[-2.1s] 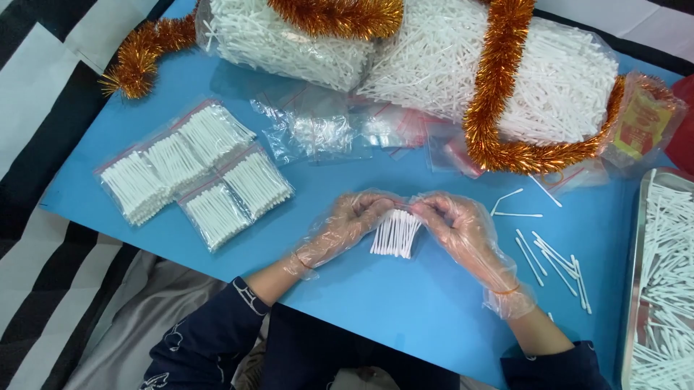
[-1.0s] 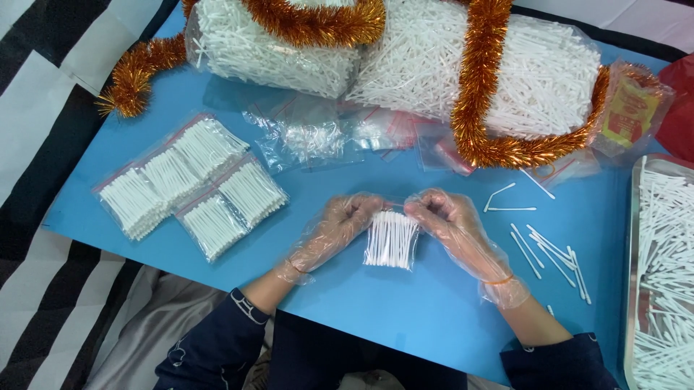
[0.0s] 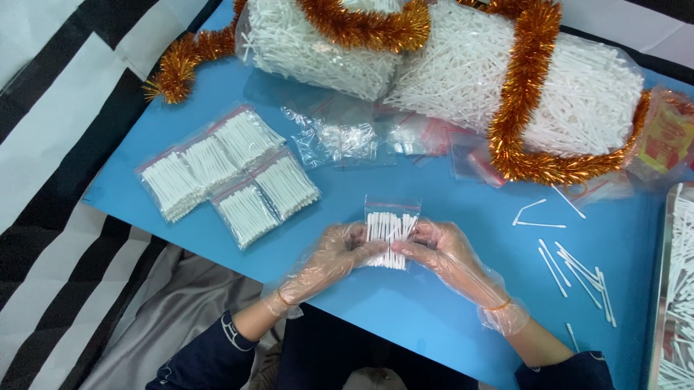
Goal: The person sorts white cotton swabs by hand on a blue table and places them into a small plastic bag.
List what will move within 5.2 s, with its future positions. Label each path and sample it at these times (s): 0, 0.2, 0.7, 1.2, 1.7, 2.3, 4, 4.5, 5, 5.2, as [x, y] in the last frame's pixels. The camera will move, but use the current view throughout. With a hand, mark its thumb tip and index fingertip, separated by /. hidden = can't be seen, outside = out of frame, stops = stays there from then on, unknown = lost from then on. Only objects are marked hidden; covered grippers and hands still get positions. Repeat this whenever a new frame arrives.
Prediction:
small zip bag of cotton swabs: [390, 233] [359, 218] [258, 199] [230, 213] [242, 214] stops
small bunch of white cotton swabs: [580, 277] [580, 277] [580, 277] [580, 277] [580, 277] [580, 277] hidden [517, 276] [510, 269] [509, 268]
left hand: [388, 247]/[375, 253] [362, 228]/[351, 232] [237, 216]/[197, 180] [211, 218]/[185, 197] [275, 247]/[265, 238] [419, 285]/[416, 238] [578, 249]/[602, 260] [520, 271]/[524, 269] [504, 264]/[528, 256] [503, 261]/[523, 255]
right hand: [388, 243]/[391, 239] [351, 245]/[355, 227] [246, 209]/[257, 187] [220, 208]/[215, 201] [260, 231]/[260, 224] [416, 264]/[420, 243] [545, 230]/[556, 220] [572, 283]/[572, 267] [557, 357]/[560, 305] [586, 360]/[570, 317]

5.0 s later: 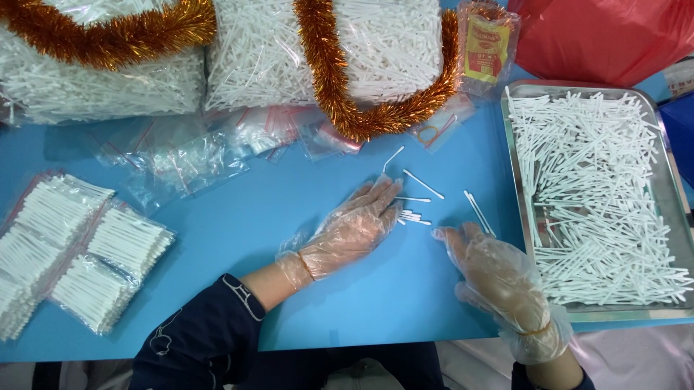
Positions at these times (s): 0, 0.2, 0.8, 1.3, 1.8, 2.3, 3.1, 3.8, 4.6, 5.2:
small bunch of white cotton swabs: [403, 217] [404, 216] [404, 216] [400, 214] [398, 201] [380, 179] [381, 200] [382, 219] [379, 207] [373, 201]
left hand: [382, 220]/[397, 205] [382, 217]/[396, 204] [383, 218]/[397, 205] [377, 220]/[388, 215] [387, 214]/[384, 207] [379, 183]/[377, 203] [381, 229]/[382, 221] [374, 239]/[393, 236] [378, 232]/[393, 230] [377, 212]/[388, 213]
right hand: [454, 283]/[442, 235] [471, 277]/[448, 244] [444, 247]/[436, 234] [446, 222]/[461, 189] [430, 212]/[436, 199] [423, 198]/[426, 190] [358, 228]/[345, 203] [376, 212]/[367, 195] [375, 210]/[368, 180] [400, 186]/[394, 172]

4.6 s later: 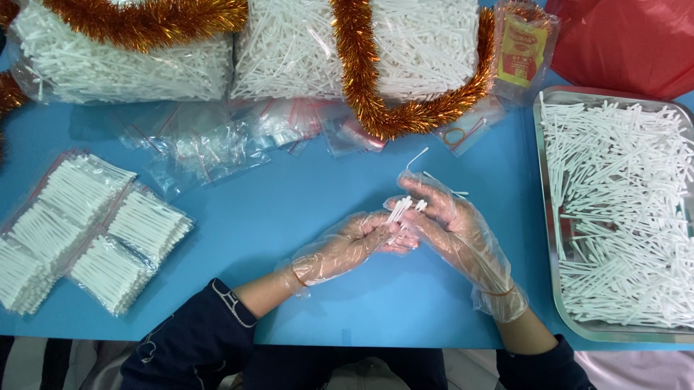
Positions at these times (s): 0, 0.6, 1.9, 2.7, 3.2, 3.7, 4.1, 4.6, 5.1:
small bunch of white cotton swabs: [401, 212] [395, 205] [386, 212] [392, 245] [391, 226] [390, 236] [389, 245] [348, 261] [293, 222]
left hand: [401, 239]/[417, 238] [401, 219]/[412, 220] [373, 205]/[392, 209] [403, 241]/[404, 255] [392, 229]/[403, 233] [375, 249]/[385, 248] [378, 259]/[383, 270] [347, 278]/[335, 298] [295, 241]/[281, 204]
right hand: [400, 217]/[394, 185] [428, 194]/[421, 178] [371, 245]/[356, 227] [403, 225]/[398, 217] [410, 215]/[400, 198] [381, 245]/[363, 228] [386, 245]/[380, 217] [339, 255]/[329, 238] [267, 202]/[267, 186]

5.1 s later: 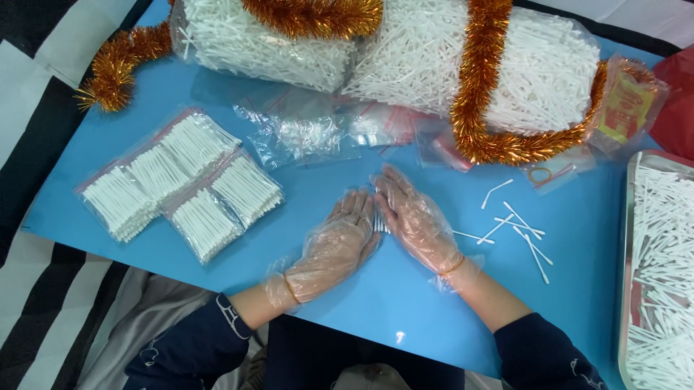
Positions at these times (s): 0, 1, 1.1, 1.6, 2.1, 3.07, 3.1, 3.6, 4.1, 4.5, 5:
small bunch of white cotton swabs: [520, 233] [515, 225] [517, 228] [516, 226] [524, 220] [483, 226] [483, 226] [472, 219] [474, 240] [488, 254] hidden
left hand: [380, 235]/[372, 198] [481, 239]/[478, 240] [475, 233]/[470, 237] [474, 229]/[472, 235] [512, 208]/[515, 211] [531, 233]/[527, 226] [531, 233]/[527, 227] [503, 217]/[504, 211] [508, 233]/[508, 247] [511, 262]/[515, 263] [495, 264]/[496, 276]
right hand: [373, 193]/[374, 178] [535, 252]/[541, 219] [539, 251]/[542, 230] [540, 243]/[547, 248] [548, 234]/[546, 245] [496, 241]/[497, 271] [497, 241]/[497, 272] [541, 236]/[528, 218] [487, 256]/[477, 235] [505, 259]/[522, 222] [502, 261]/[502, 240]

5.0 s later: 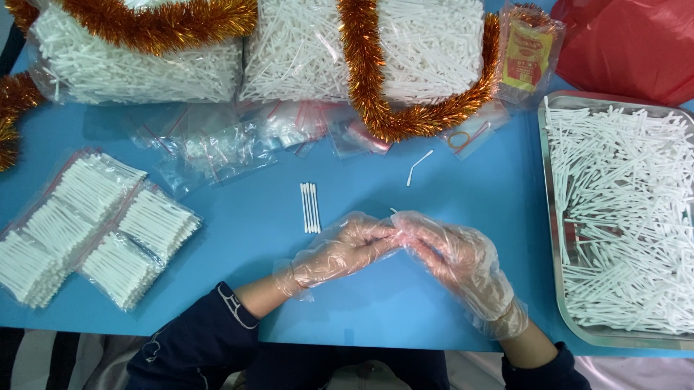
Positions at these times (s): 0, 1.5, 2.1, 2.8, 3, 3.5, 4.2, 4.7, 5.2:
small bunch of white cotton swabs: hidden [392, 237] [393, 225] [387, 223] [378, 221] [356, 217] [324, 211] stops
left hand: [402, 243]/[405, 255] [396, 243]/[397, 266] [391, 235]/[395, 254] [381, 227]/[390, 236] [386, 233]/[395, 240] [368, 258]/[377, 260] [305, 243]/[287, 194] [302, 250]/[286, 197] [307, 258]/[293, 202]
right hand: [407, 239]/[401, 218] [390, 229]/[388, 218] [423, 219]/[423, 207] [387, 252]/[387, 215] [381, 248]/[373, 223] [369, 255]/[365, 244] [305, 200]/[287, 170] [317, 231]/[299, 184] [338, 223]/[325, 187]

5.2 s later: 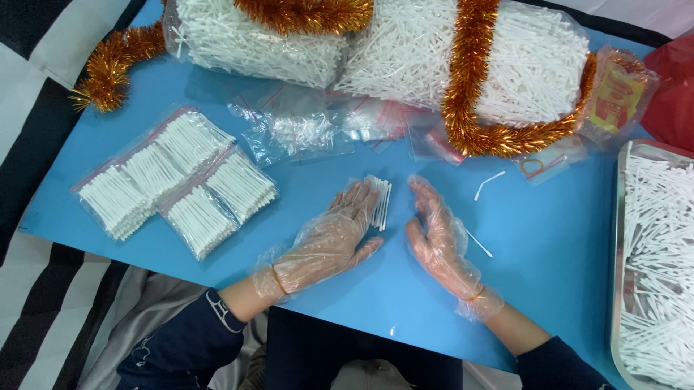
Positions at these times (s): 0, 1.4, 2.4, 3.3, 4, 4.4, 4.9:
handful of white cotton swabs: hidden outside outside [595, 224] [546, 224] [568, 225] [541, 210]
left hand: [381, 245]/[377, 191] outside outside [566, 221]/[587, 216] [519, 235]/[536, 214] [535, 246]/[570, 211] [507, 253]/[526, 211]
right hand: [413, 219]/[411, 183] [678, 270]/outside outside [600, 234]/[613, 211] [529, 241]/[559, 188] [576, 240]/[600, 210] [532, 230]/[561, 195]

